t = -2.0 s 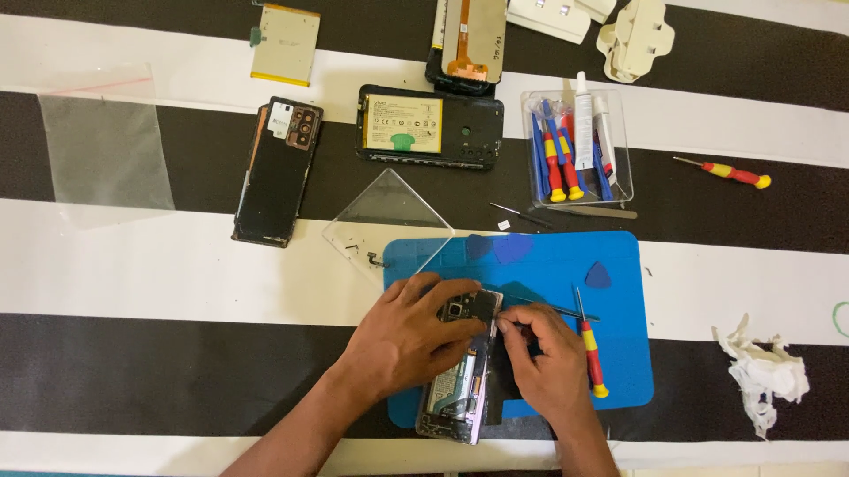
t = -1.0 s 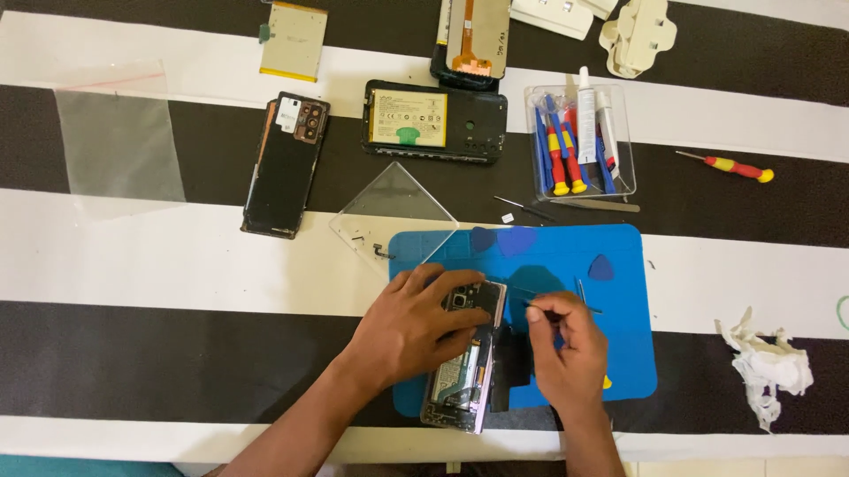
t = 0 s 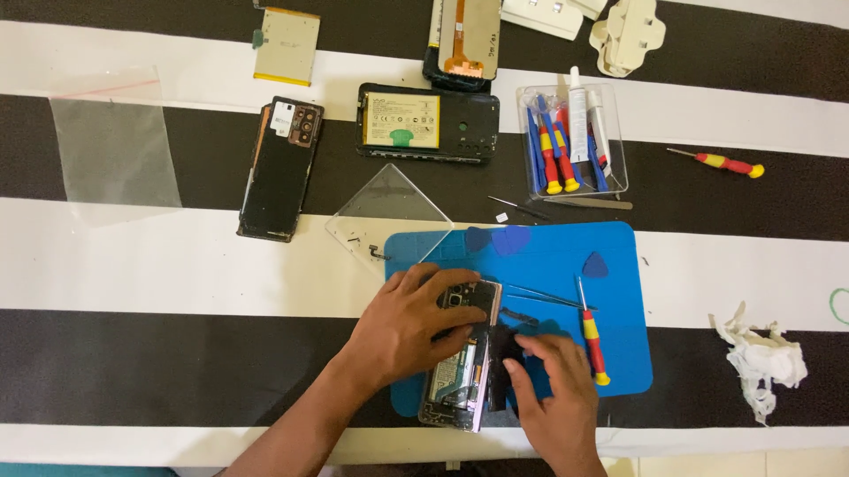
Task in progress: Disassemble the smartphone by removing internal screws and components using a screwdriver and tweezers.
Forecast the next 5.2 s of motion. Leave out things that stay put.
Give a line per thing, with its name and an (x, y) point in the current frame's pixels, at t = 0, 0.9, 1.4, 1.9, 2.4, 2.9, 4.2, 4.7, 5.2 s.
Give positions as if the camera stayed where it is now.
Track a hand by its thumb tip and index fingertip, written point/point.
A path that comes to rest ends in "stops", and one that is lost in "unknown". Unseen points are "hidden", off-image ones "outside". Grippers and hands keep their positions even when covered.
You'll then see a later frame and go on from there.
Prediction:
left hand: (468, 326)/(479, 317) (465, 320)/(480, 314) (450, 309)/(471, 302) (355, 228)/(362, 214) (357, 210)/(359, 202) (349, 208)/(354, 203) (397, 286)/(405, 275) (450, 371)/(436, 334) (437, 380)/(423, 339)
right hand: (509, 363)/(520, 337) (620, 273)/(617, 269) (617, 270)/(616, 264) (616, 276)/(616, 268) (602, 277)/(600, 269) (596, 278)/(595, 268) (512, 341)/(510, 307) (500, 338)/(508, 295) (484, 355)/(485, 308)

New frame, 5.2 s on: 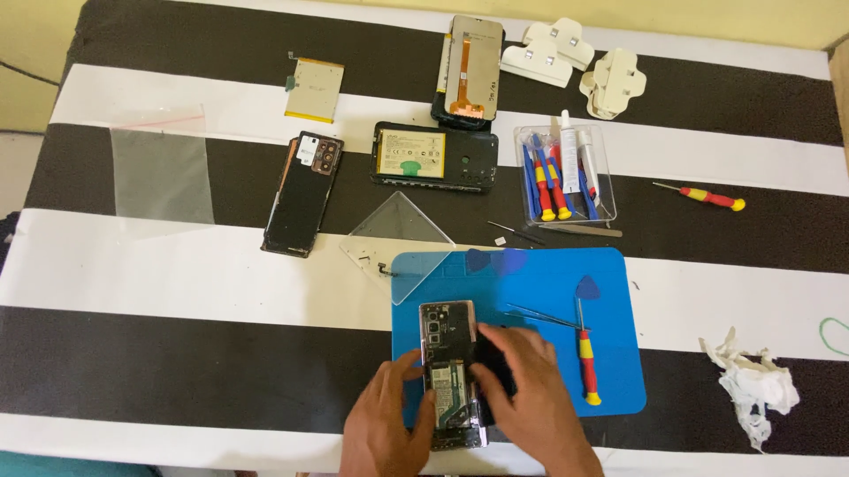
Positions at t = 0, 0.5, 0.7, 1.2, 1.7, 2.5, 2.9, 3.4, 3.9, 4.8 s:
curved-tip metal tweezers: (549, 318) (549, 318) (549, 318) (549, 318) (549, 318) (549, 318) (549, 318) (550, 317) (625, 274) (437, 245)
straight dark metal tweezers: (580, 229) (580, 229) (580, 229) (580, 229) (580, 229) (584, 240) stops
left hand: (431, 393)/(419, 353) (365, 274)/(368, 262) (349, 248)/(354, 232) (340, 246)/(348, 234) (340, 248)/(350, 233) (338, 251)/(349, 235) (337, 252)/(351, 236) (335, 248)/(346, 237) (341, 247)/(352, 237) (343, 251)/(354, 237)
right hand: (477, 371)/(480, 326) (528, 369)/(525, 350) (520, 367)/(518, 348) (520, 364)/(525, 336) (550, 373)/(543, 351) (611, 248)/(607, 240) (613, 254)/(608, 249) (554, 328)/(557, 313) (630, 283)/(630, 278) (450, 252)/(453, 250)

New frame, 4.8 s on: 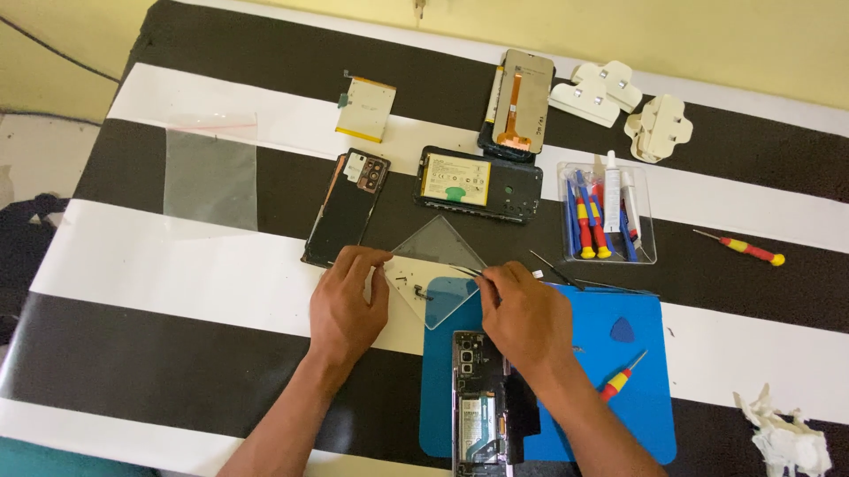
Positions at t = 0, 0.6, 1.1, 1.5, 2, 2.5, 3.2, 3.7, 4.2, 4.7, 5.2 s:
curved-tip metal tweezers: (478, 276) (474, 273) (501, 296) (536, 354) (537, 352) (532, 349) (531, 342) (528, 339) (534, 340) (515, 379) (513, 388)
left hand: (378, 272)/(390, 259) (377, 273)/(390, 258) (376, 270)/(388, 260) (444, 313)/(456, 302) (469, 331)/(475, 317) (473, 342)/(484, 325) (470, 338)/(482, 329) (471, 342)/(498, 323) stops
right hand: (483, 281)/(485, 279) (478, 279)/(484, 282) (502, 307)/(502, 298) (534, 363)/(538, 352) (531, 357)/(537, 348) (531, 355)/(535, 349) (529, 343)/(532, 342) (529, 341)/(528, 341) (533, 348)/(536, 340) (516, 391)/(521, 380) (513, 394)/(513, 385)

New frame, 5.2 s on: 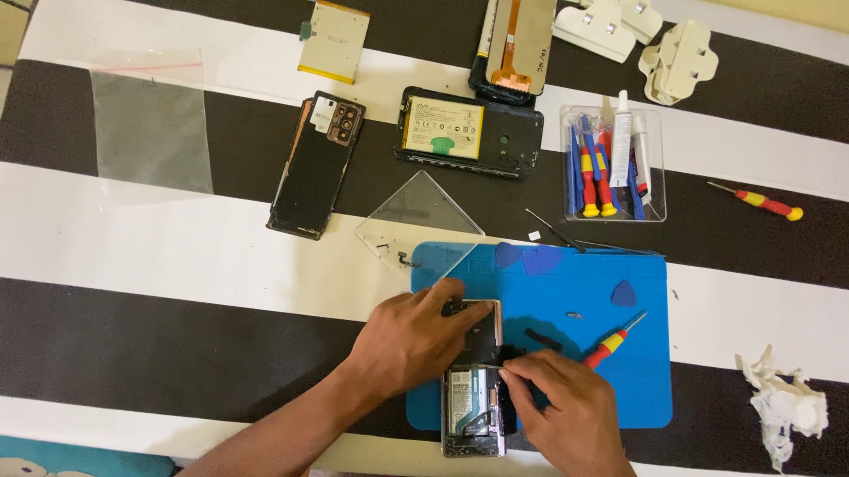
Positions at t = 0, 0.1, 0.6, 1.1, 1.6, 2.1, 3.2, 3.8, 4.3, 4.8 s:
red and yellow screwdriver: (606, 347) (606, 347) (606, 347) (606, 347) (606, 347) (606, 347) (624, 417) (681, 405) (661, 371) (553, 310)
curved-tip metal tweezers: (507, 368) (507, 367) (527, 360) (565, 346) (563, 325) (620, 301) (640, 324) stops
left hand: (462, 321)/(486, 303) (466, 322)/(485, 303) (462, 319)/(489, 300) (463, 321)/(488, 302) (466, 323)/(485, 302) (470, 328)/(480, 302) (471, 363)/(482, 333) (476, 360)/(486, 331) stops
right hand: (507, 375)/(507, 365) (506, 374)/(508, 363) (524, 378)/(526, 361) (550, 359)/(554, 344) (540, 334)/(545, 320) (611, 314)/(620, 298) (597, 389)/(582, 359) (624, 368)/(639, 341) (589, 335)/(655, 293) (532, 308)/(570, 266)

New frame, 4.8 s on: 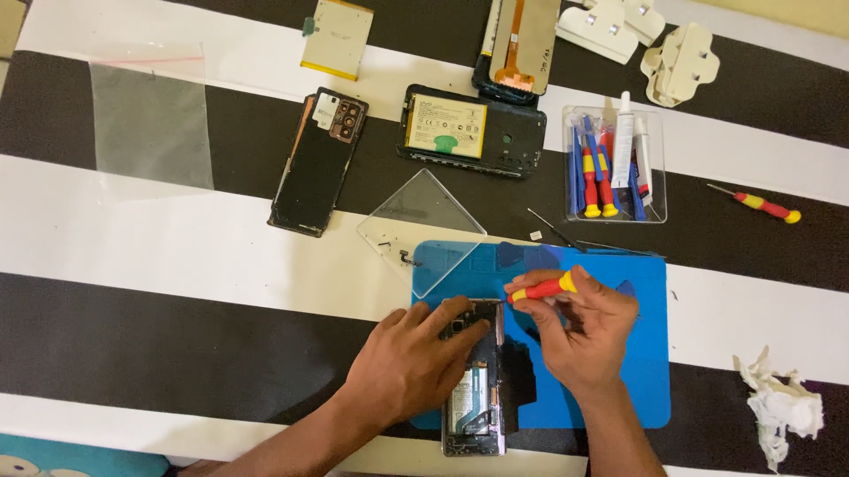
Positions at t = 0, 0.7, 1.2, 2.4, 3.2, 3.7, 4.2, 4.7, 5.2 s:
red and yellow screwdriver: (539, 290) (565, 296) (568, 296) (557, 340) (555, 325) (577, 345) (565, 339) stops
right hand: (523, 302)/(560, 259) (522, 303)/(547, 268) (523, 306)/(552, 266) (519, 322)/(532, 301) (495, 323)/(533, 318) (505, 322)/(531, 303) (506, 320)/(519, 301) (497, 315)/(524, 280) (511, 294)/(512, 300)

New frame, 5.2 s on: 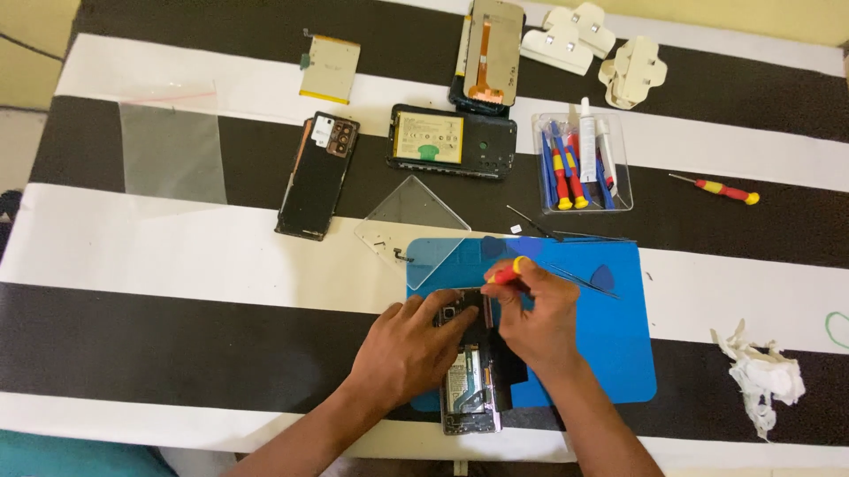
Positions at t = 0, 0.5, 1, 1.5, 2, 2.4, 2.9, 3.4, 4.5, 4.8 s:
red and yellow screwdriver: (504, 276) (490, 281) (555, 278) (607, 290) (592, 292) (585, 292) (521, 264) (504, 251) (544, 237) (537, 242)
left hand: (458, 332)/(472, 308) (455, 329)/(471, 313) (460, 331)/(472, 303) (435, 344)/(443, 313) (437, 329)/(444, 302) (436, 322)/(442, 300) (436, 337)/(444, 304) (422, 332)/(438, 300) (370, 252)/(390, 238) (367, 243)/(374, 231)
right hand: (490, 278)/(492, 283) (489, 289)/(488, 271) (537, 283)/(596, 271) (588, 297)/(643, 274) (577, 302)/(625, 277) (568, 304)/(617, 276) (503, 280)/(535, 234) (490, 266)/(526, 224) (527, 247)/(571, 202) (523, 249)/(568, 211)

